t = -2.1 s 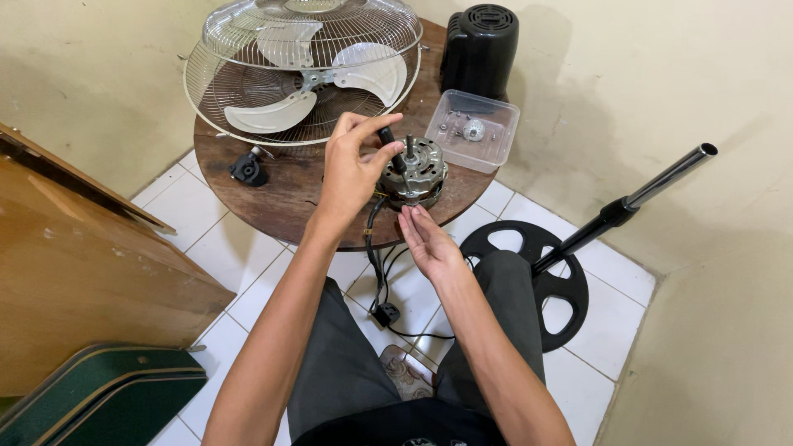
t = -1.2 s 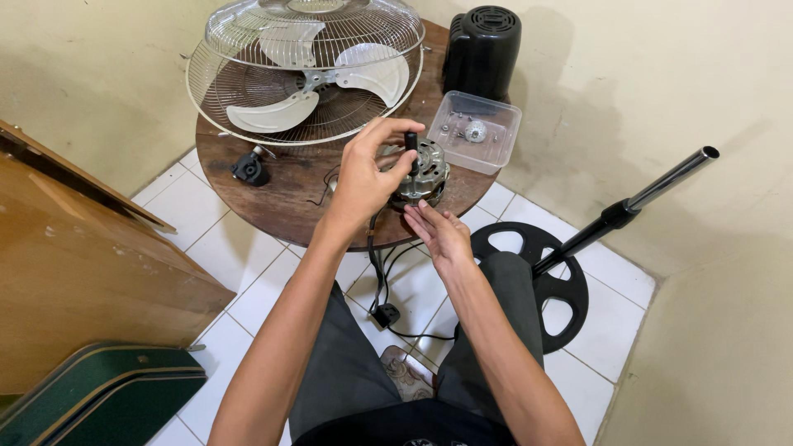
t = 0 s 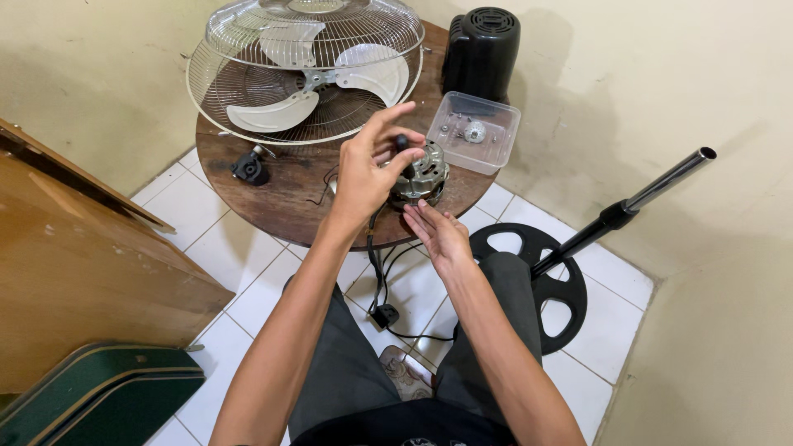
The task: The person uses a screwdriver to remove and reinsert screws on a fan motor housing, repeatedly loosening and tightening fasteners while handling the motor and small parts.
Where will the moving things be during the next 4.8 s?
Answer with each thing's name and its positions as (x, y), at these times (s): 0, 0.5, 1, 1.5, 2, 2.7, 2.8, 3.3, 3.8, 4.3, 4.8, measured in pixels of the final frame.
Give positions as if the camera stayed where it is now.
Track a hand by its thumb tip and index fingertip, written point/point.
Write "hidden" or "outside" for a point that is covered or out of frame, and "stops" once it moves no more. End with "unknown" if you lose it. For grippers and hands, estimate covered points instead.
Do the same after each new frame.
black-handled screwdriver: (406, 162) (413, 167) (414, 164) (416, 165) (412, 163) (409, 163) (411, 161) (414, 153) (426, 156) hidden hidden
left hand: (418, 154)/(411, 110) (421, 153)/(424, 130) (421, 154)/(423, 129) (424, 153)/(432, 131) (420, 149)/(427, 126) (419, 153)/(421, 130) (426, 153)/(422, 130) (427, 152)/(421, 121) (434, 156)/(444, 132) (416, 123)/(421, 153) (433, 115)/(425, 147)
right hand: (423, 206)/(435, 210) (423, 205)/(437, 211) (425, 205)/(436, 210) (425, 205)/(433, 210) (425, 205)/(429, 208) (424, 204)/(429, 209) (424, 204)/(425, 209) (424, 202)/(424, 205) (425, 203)/(423, 206) (426, 206)/(419, 205) (422, 206)/(425, 209)

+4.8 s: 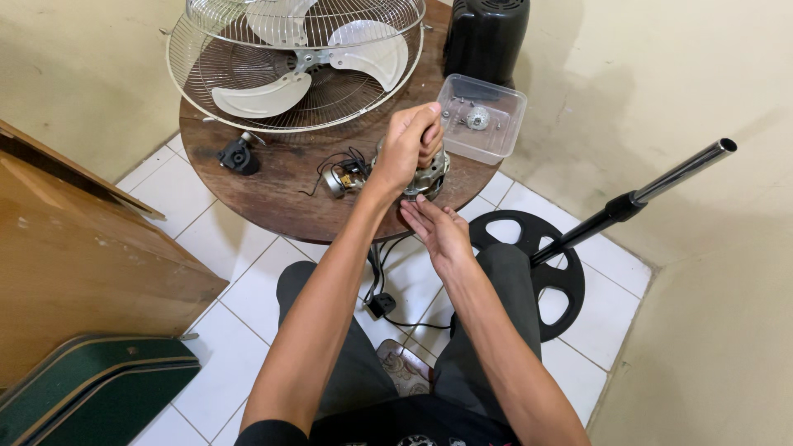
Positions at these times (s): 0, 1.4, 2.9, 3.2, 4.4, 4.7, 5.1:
left hand: (433, 105)/(425, 140) (411, 137)/(411, 115) (419, 155)/(426, 117) (425, 154)/(419, 118) (414, 142)/(399, 120) (422, 148)/(411, 113) (426, 152)/(425, 116)

